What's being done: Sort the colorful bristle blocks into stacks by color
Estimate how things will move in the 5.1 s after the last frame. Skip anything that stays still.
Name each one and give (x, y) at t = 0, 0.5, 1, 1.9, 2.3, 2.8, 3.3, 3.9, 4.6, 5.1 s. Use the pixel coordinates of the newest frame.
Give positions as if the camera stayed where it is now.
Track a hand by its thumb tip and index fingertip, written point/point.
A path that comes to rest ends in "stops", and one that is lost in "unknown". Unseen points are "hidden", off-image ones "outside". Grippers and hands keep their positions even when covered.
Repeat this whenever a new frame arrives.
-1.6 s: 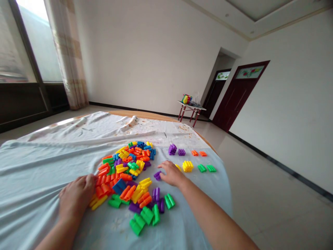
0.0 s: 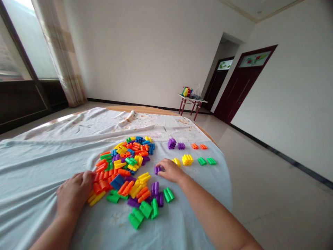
purple bristle block: (158, 169) (183, 144) (182, 151) stops
purple bristle block: (155, 188) (155, 188) (155, 188) (155, 188) (155, 176) (157, 181) (186, 143) (185, 152) stops
right hand: (159, 173)/(156, 168) (185, 149)/(182, 143) (186, 154)/(182, 150) (157, 178)/(158, 177) (156, 179)/(152, 172) (158, 188)/(154, 178) (189, 148)/(183, 141) (192, 153)/(187, 148) (189, 146)/(185, 145) (174, 160)/(171, 159)

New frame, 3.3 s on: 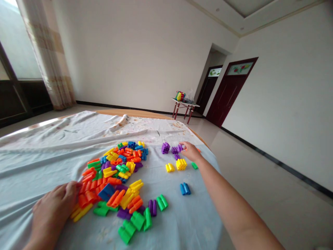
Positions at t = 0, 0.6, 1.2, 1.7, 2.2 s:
purple bristle block: (180, 147) (179, 157) stops
right hand: (183, 153)/(177, 145) (186, 157)/(181, 153) (183, 151)/(179, 149) (168, 166)/(164, 164) (140, 204)/(136, 197)

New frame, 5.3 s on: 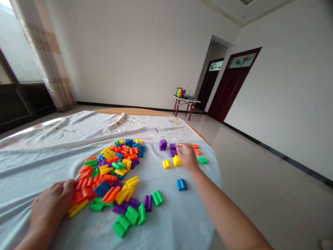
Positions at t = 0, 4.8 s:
right hand: (178, 149)/(175, 147) (130, 196)/(121, 190)

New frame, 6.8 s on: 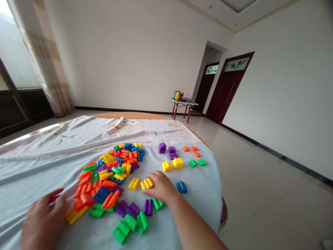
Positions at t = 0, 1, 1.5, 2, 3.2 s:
wide yellow bristle block: (147, 184) (180, 158) (178, 160) stops
orange bristle block: (111, 200) (111, 200) (111, 200) (111, 200) (124, 195)
right hand: (144, 193)/(145, 179) (184, 161)/(179, 153) (182, 164)/(178, 154) (180, 164)/(177, 155) (122, 199)/(119, 194)

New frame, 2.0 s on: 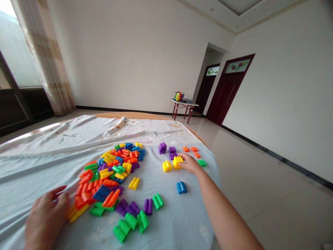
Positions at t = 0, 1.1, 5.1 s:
orange bristle block: (111, 199) (124, 194) hidden
left hand: (65, 191)/(66, 188) (64, 194)/(65, 189) (58, 194)/(63, 194)
right hand: (180, 164)/(177, 155) (122, 198)/(119, 193) (181, 142)/(180, 143)

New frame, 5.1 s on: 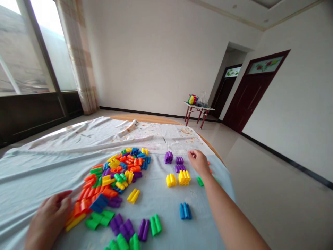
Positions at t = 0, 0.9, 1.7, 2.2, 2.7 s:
small blue bristle block: hidden hidden hidden (133, 195) (140, 199)
wide orange bristle block: hidden hidden (124, 185) outside outside
wide blue bristle block: hidden hidden hidden (119, 203) (126, 220)
left hand: (66, 195)/(71, 194) (73, 196)/(82, 192) stops
right hand: (190, 153)/(188, 154) (133, 162)/(136, 158) (117, 195)/(121, 181) (122, 205)/(122, 191) (145, 202)/(128, 198)

